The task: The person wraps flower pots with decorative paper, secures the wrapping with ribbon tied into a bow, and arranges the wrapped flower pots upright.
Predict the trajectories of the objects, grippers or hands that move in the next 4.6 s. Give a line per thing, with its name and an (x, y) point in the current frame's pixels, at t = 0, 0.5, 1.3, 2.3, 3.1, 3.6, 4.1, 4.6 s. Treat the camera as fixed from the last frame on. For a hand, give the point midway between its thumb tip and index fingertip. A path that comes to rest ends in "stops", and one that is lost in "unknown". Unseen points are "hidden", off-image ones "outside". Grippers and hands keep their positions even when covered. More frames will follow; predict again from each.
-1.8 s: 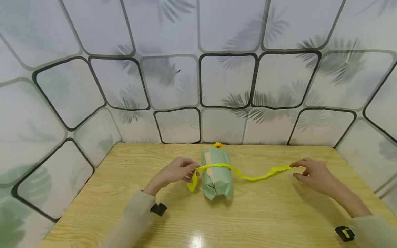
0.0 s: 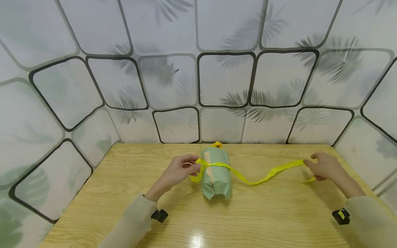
yellow ribbon: (220, 165) (220, 165) (220, 165) (219, 165) (205, 163) stops
right hand: (307, 157) (314, 168) (287, 146) (221, 145) (205, 160) (206, 164) (208, 160) (208, 157)

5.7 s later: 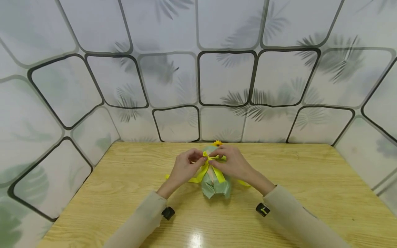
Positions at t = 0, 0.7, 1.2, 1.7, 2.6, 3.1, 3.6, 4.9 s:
right hand: (209, 159) (216, 168) (225, 173) (234, 178) (252, 183) (259, 184) (267, 186) (293, 194)

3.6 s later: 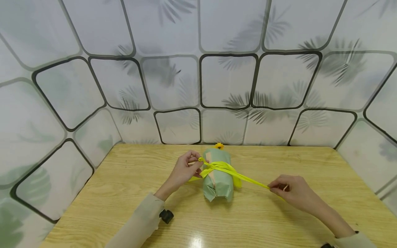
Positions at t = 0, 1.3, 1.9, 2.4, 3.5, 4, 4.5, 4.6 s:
right hand: (269, 189) (296, 197) (303, 193) (287, 178) (225, 174) (232, 175) (242, 175) (243, 175)

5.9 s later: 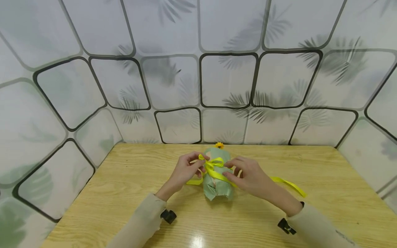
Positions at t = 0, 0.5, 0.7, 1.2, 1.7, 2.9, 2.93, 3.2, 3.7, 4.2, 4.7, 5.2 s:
left hand: (207, 160) (208, 159) (211, 159) (216, 162) (218, 160) (215, 163) (215, 163) (217, 163) (214, 158) (215, 159) (213, 159) (215, 162)
right hand: (224, 172) (223, 171) (229, 172) (230, 177) (222, 169) (221, 163) (221, 163) (221, 163) (220, 166) (216, 162) (225, 157) (234, 157)

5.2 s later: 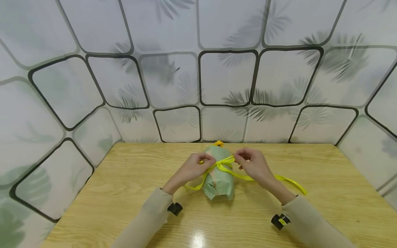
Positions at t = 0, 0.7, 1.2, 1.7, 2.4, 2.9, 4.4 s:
left hand: (215, 161) (206, 159) (205, 161) (208, 154) (201, 148) (201, 156) (200, 170)
right hand: (234, 156) (232, 157) (241, 163) (237, 147) (231, 152) (237, 160) (242, 169)

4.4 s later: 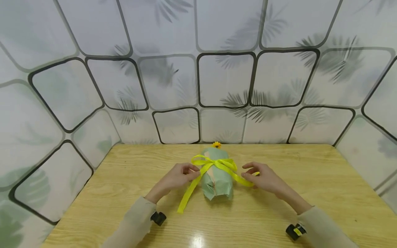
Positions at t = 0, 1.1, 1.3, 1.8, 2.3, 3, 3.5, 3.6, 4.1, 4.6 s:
green paper-wrapped flower pot: (217, 173) (217, 173) (217, 173) (218, 171) (218, 165) (219, 159) (220, 157) (221, 158) (219, 165) hidden
yellow ribbon: (215, 163) (215, 163) (215, 163) (216, 162) (217, 160) (219, 166) (218, 171) (219, 172) (217, 178) hidden
left hand: (199, 171) (208, 173) (208, 173) (209, 171) (209, 165) (209, 162) (208, 163) (209, 164) (207, 170) unknown
right hand: (241, 170) (227, 170) (225, 172) (225, 171) (227, 164) (228, 158) (230, 159) (230, 161) (229, 167) unknown

